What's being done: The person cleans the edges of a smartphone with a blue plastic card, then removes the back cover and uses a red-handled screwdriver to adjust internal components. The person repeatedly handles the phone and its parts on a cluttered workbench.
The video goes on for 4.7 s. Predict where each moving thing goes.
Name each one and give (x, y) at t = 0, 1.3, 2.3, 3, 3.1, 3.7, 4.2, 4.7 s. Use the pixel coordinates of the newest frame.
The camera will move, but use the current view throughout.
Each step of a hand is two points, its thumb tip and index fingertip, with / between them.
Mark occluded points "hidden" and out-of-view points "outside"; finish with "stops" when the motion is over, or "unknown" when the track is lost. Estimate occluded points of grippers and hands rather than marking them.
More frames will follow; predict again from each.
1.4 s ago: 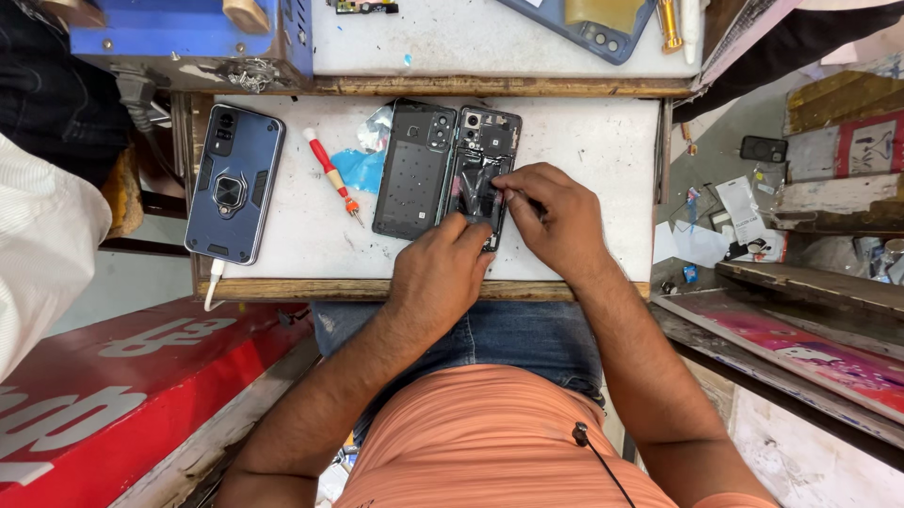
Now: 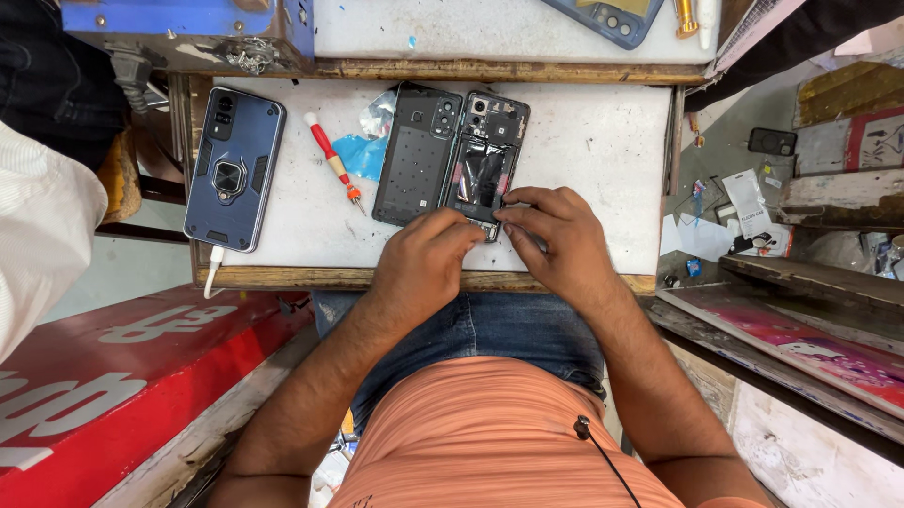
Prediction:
opened black smartphone with exposed internals: (484, 164) (484, 160) (461, 174) (466, 175) (465, 175) (473, 177) (473, 183) (486, 193)
left hand: (471, 245)/(479, 233) (462, 202)/(457, 172) (410, 178)/(447, 162) (474, 201)/(468, 172) (476, 203)/(469, 177) (483, 203)/(473, 179) (486, 210)/(476, 184) (496, 221)/(485, 193)
right hand: (508, 230)/(501, 216) (531, 208)/(549, 161) (489, 247)/(492, 151) (500, 232)/(499, 167) (498, 221)/(498, 167) (510, 194)/(502, 162) (508, 184)/(498, 165) (531, 170)/(514, 196)

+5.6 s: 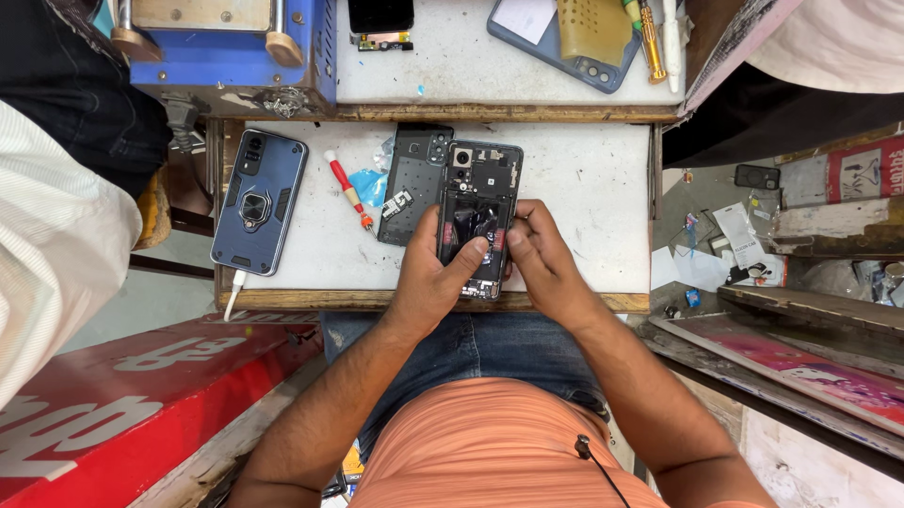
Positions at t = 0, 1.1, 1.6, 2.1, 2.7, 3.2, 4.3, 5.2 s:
left hand: (481, 240)/(476, 216) (486, 241)/(475, 218) (489, 249)/(480, 223) (484, 248)/(474, 223) (491, 256)/(486, 229) (471, 243)/(464, 217) (486, 243)/(479, 215) (500, 248)/(485, 223)
right hand: (511, 231)/(496, 218) (505, 248)/(507, 231) (512, 235)/(516, 247) (512, 240)/(513, 239) (529, 248)/(530, 252) (537, 243)/(532, 242) (523, 234)/(509, 218) (533, 225)/(513, 223)

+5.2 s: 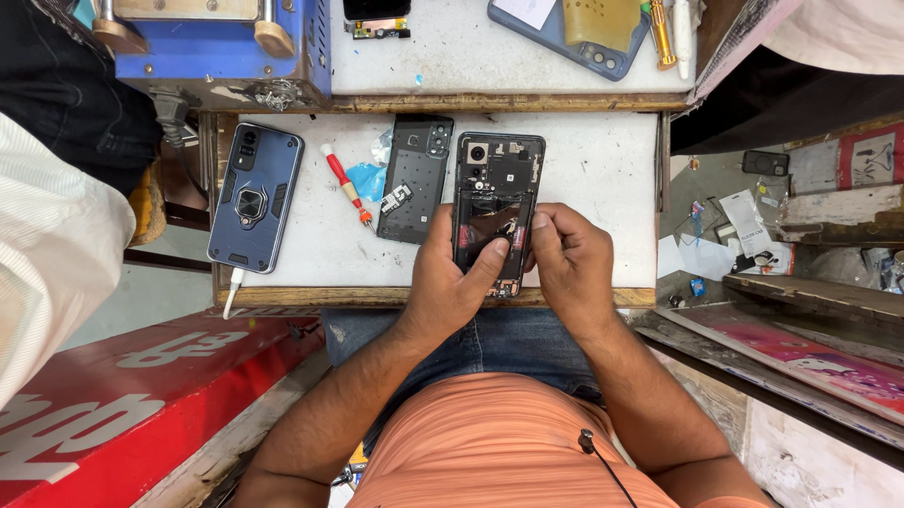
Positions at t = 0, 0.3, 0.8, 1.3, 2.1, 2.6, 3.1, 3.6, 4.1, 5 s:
opened black smartphone with exposed internals: (494, 213) (489, 209) (486, 207) (490, 210) (484, 207) (482, 208) (486, 211) (485, 209) (477, 204) (489, 203)
left hand: (502, 243)/(486, 217) (495, 237)/(484, 213) (491, 235)/(480, 208) (495, 235)/(488, 213) (490, 231)/(481, 207) (489, 230)/(478, 206) (488, 231)/(485, 207) (487, 230)/(483, 202) (485, 227)/(478, 203) (498, 231)/(486, 206)
right hand: (536, 218)/(516, 217) (523, 243)/(513, 214) (520, 244)/(511, 214) (529, 222)/(512, 210) (516, 248)/(509, 207) (515, 240)/(503, 216) (515, 245)/(509, 215) (508, 247)/(499, 209) (521, 251)/(510, 212) (525, 245)/(515, 214)

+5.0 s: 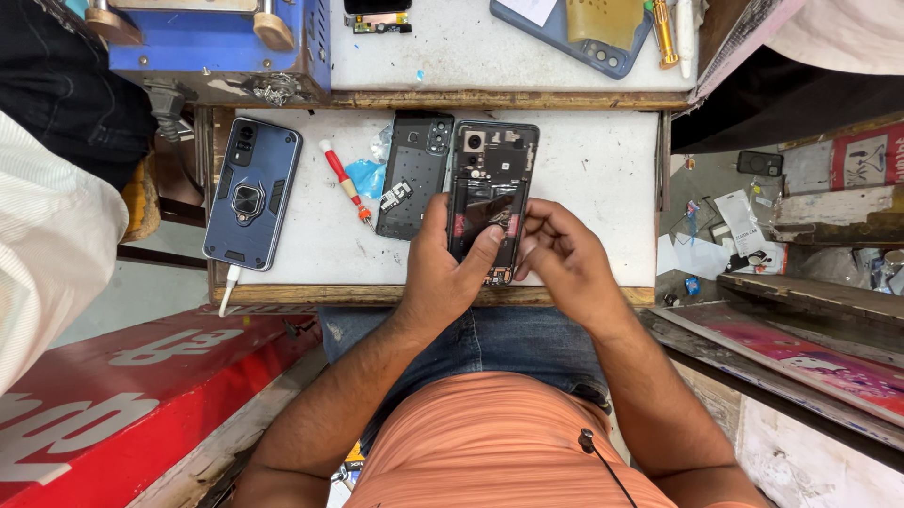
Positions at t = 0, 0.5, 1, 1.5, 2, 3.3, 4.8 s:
opened black smartphone with exposed internals: (489, 202) (533, 206) (529, 209) (526, 207) (519, 211) (505, 223) (483, 231)
left hand: (498, 230)/(485, 205) (500, 251)/(503, 206) (494, 218)/(499, 221) (490, 202)/(490, 222) (485, 182)/(494, 213) (447, 179)/(450, 162) (456, 176)/(452, 168)
right hand: (524, 245)/(514, 213) (549, 197)/(527, 182) (528, 210)/(527, 193) (525, 207)/(522, 192) (520, 209)/(514, 197) (506, 224)/(503, 203) (485, 234)/(483, 218)

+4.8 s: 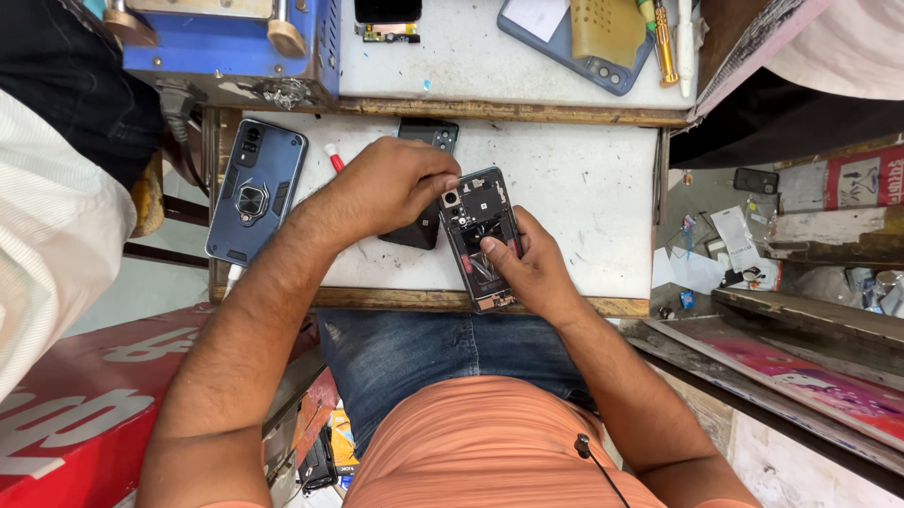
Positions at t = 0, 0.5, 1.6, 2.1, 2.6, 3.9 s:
left hand: (459, 185)/(455, 177) (463, 184)/(451, 179) (487, 246)/(489, 210) (487, 251)/(490, 218) stops
right hand: (485, 243)/(483, 227) (484, 242)/(485, 220) (543, 203)/(538, 157) (544, 199)/(537, 167) (540, 198)/(531, 164) (544, 202)/(537, 170)

